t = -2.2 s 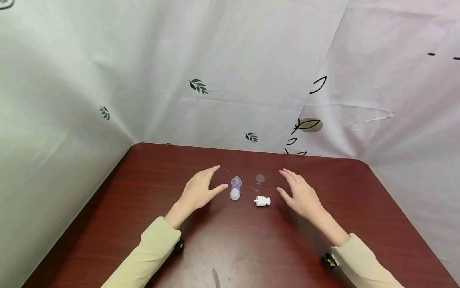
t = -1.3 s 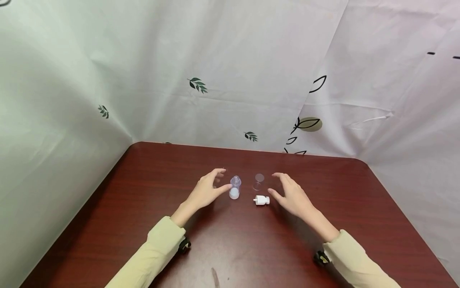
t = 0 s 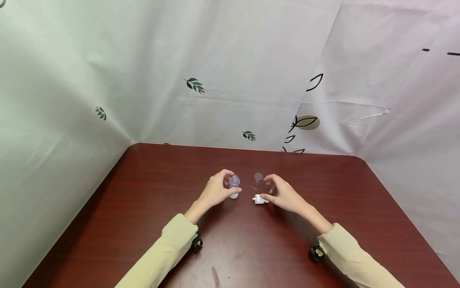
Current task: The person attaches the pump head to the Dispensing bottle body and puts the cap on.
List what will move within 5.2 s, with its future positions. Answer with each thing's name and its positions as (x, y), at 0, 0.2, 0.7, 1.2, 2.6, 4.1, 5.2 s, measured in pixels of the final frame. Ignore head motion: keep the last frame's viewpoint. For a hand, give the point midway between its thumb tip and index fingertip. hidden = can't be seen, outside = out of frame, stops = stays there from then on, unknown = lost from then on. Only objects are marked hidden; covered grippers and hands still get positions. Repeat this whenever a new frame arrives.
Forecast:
right hand: (260, 191) (260, 192) (258, 198) (257, 200) (257, 202) (256, 202) (254, 197)

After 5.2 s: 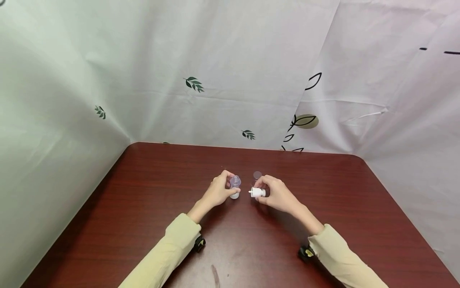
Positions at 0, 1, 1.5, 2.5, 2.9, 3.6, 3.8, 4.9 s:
white pump head: (257, 192) (253, 188) (252, 186) (249, 183) (249, 182) (246, 178) stops
right hand: (254, 195) (248, 190) (247, 188) (244, 185) (244, 183) (241, 181) (240, 180) (237, 178)

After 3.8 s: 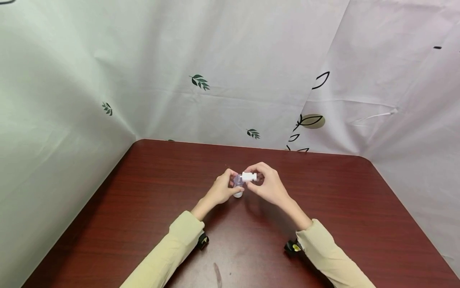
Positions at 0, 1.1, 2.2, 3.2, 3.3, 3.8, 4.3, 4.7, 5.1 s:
white pump head: (249, 177) (247, 175) (244, 173) (241, 171) stops
right hand: (244, 179) (241, 177) (242, 173) (238, 172) (238, 172) (237, 174) (237, 175) (237, 169) (234, 171)

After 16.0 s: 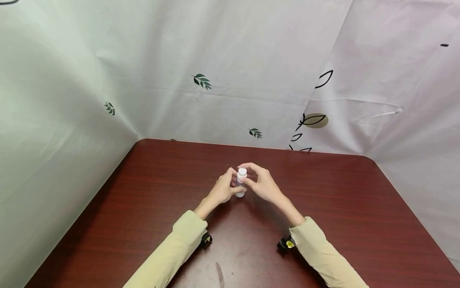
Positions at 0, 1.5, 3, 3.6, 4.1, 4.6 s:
right hand: (238, 175) (236, 175) (238, 176) (248, 175) (255, 173) (257, 173)

